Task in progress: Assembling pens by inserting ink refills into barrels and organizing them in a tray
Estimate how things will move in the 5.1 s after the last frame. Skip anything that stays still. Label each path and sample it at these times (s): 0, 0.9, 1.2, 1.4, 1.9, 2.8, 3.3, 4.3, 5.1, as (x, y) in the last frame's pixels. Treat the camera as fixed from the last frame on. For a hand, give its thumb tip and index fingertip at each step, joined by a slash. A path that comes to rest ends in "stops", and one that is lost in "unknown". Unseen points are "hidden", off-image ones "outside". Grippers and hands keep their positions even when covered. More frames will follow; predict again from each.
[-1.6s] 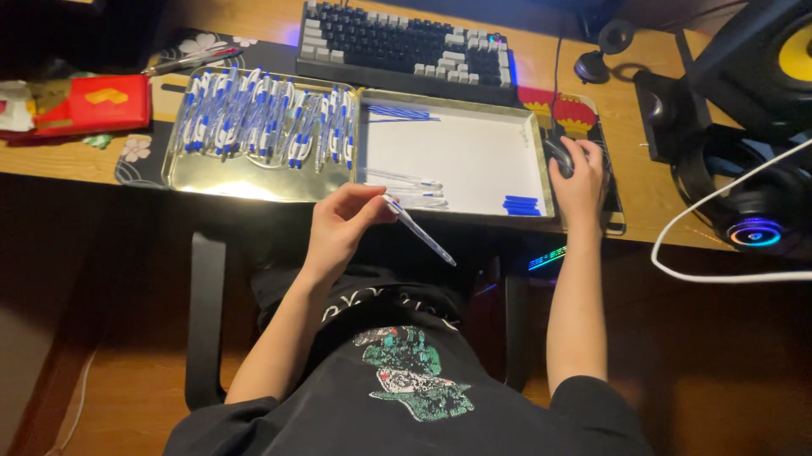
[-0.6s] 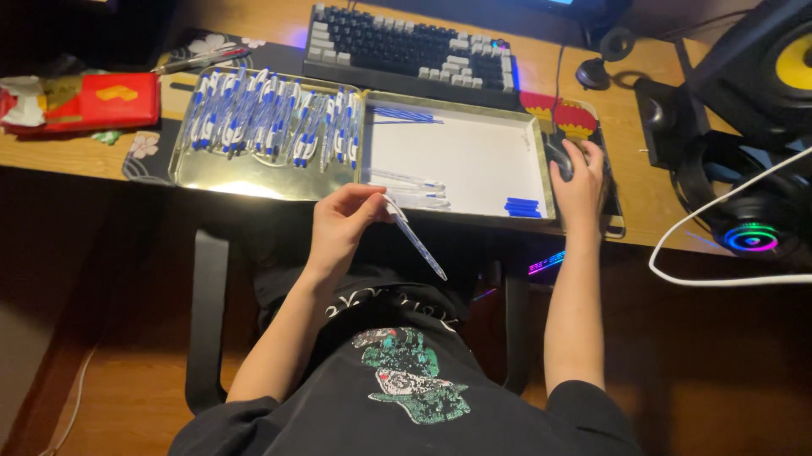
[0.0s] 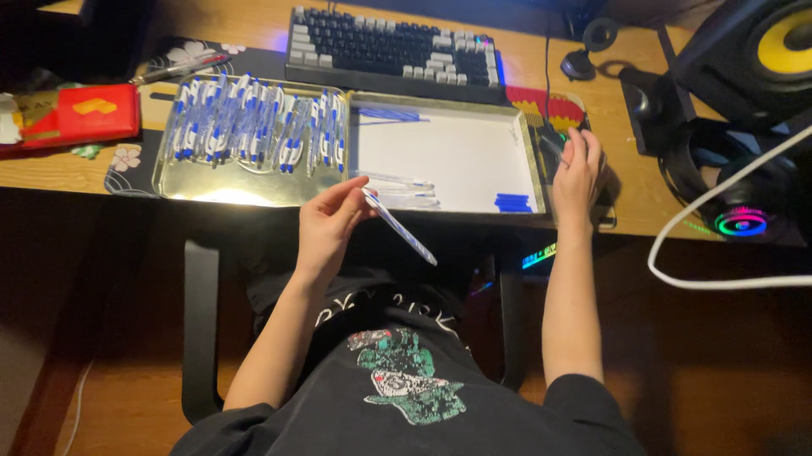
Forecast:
clear pen barrel with white grip: (398, 227) (488, 137) (410, 127) (471, 118) (527, 105) (406, 149) (398, 154) (396, 177) (396, 177)
blue ink refill: hidden (401, 190) (362, 167) (341, 164) (351, 168) (342, 165) (349, 167) (360, 159) (380, 167)
left hand: (362, 190)/(365, 177) (378, 206)/(386, 201) (343, 192)/(349, 185) (324, 186)/(331, 179) (332, 186)/(336, 181) (328, 183)/(334, 173) (332, 184)/(338, 173) (332, 182)/(334, 169) (350, 188)/(351, 176)
right hand: (569, 144)/(569, 130) (459, 152)/(453, 143) (414, 144)/(413, 141) (466, 133)/(471, 137) (526, 117)/(528, 130) (408, 158)/(399, 132) (398, 161)/(397, 156) (482, 122)/(507, 134) (409, 151)/(394, 138)

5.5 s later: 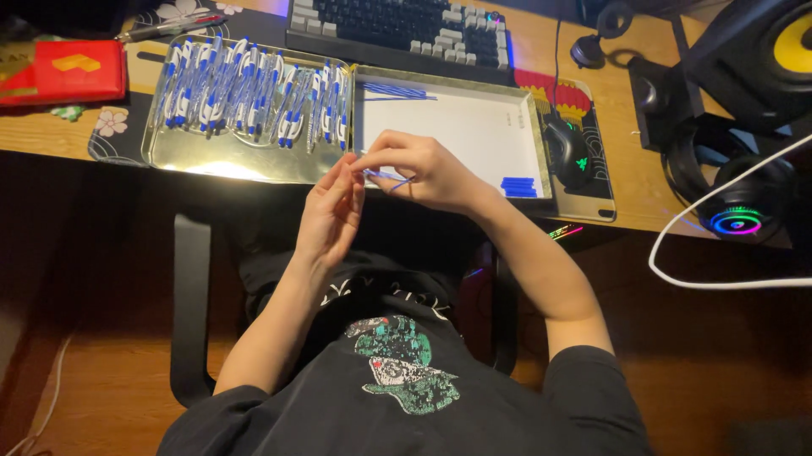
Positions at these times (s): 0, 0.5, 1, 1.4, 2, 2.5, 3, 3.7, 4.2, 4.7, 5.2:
blue ink refill: (384, 176) (393, 98) (403, 99) (403, 99) (399, 98) (388, 95) hidden hidden hidden hidden hidden
left hand: (346, 169)/(353, 158) (341, 165)/(353, 154) (341, 165)/(353, 160) (340, 165)/(350, 159) (332, 164)/(345, 158) (333, 166)/(346, 159) (333, 164)/(346, 159) (301, 148)/(310, 136) (307, 143)/(300, 138) (289, 132)/(288, 136) (306, 143)/(292, 137)
right hand: (364, 179)/(353, 171) (416, 105)/(420, 101) (488, 115)/(501, 123) (532, 125)/(538, 118) (430, 105)/(435, 99) (408, 95)/(411, 95) (446, 78)/(440, 93) (436, 95)/(445, 114) (432, 95)/(432, 114) (490, 96)/(471, 107) (572, 126)/(578, 112)

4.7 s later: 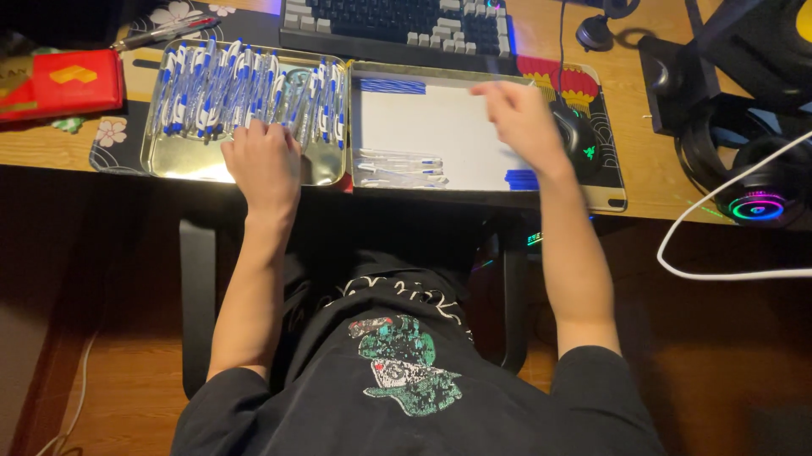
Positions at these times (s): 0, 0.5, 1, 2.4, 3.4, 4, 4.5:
clear blue and white pen: (279, 108) (279, 108) (280, 121) (318, 155) (332, 174) (339, 189) (347, 191)
black computer mouse: (577, 139) (574, 134) (567, 126) stops
left hand: (284, 134)/(283, 138) (303, 143)/(288, 138) (273, 124)/(265, 118) (318, 156)/(316, 147) (341, 167)/(331, 151) (349, 171)/(336, 154) (353, 171)/(344, 155)
right hand: (485, 89)/(467, 100) (576, 114)/(582, 99) (550, 124)/(563, 101) (549, 126)/(563, 106) (546, 119)/(552, 100) (549, 114)/(560, 95) (565, 104)/(567, 91)

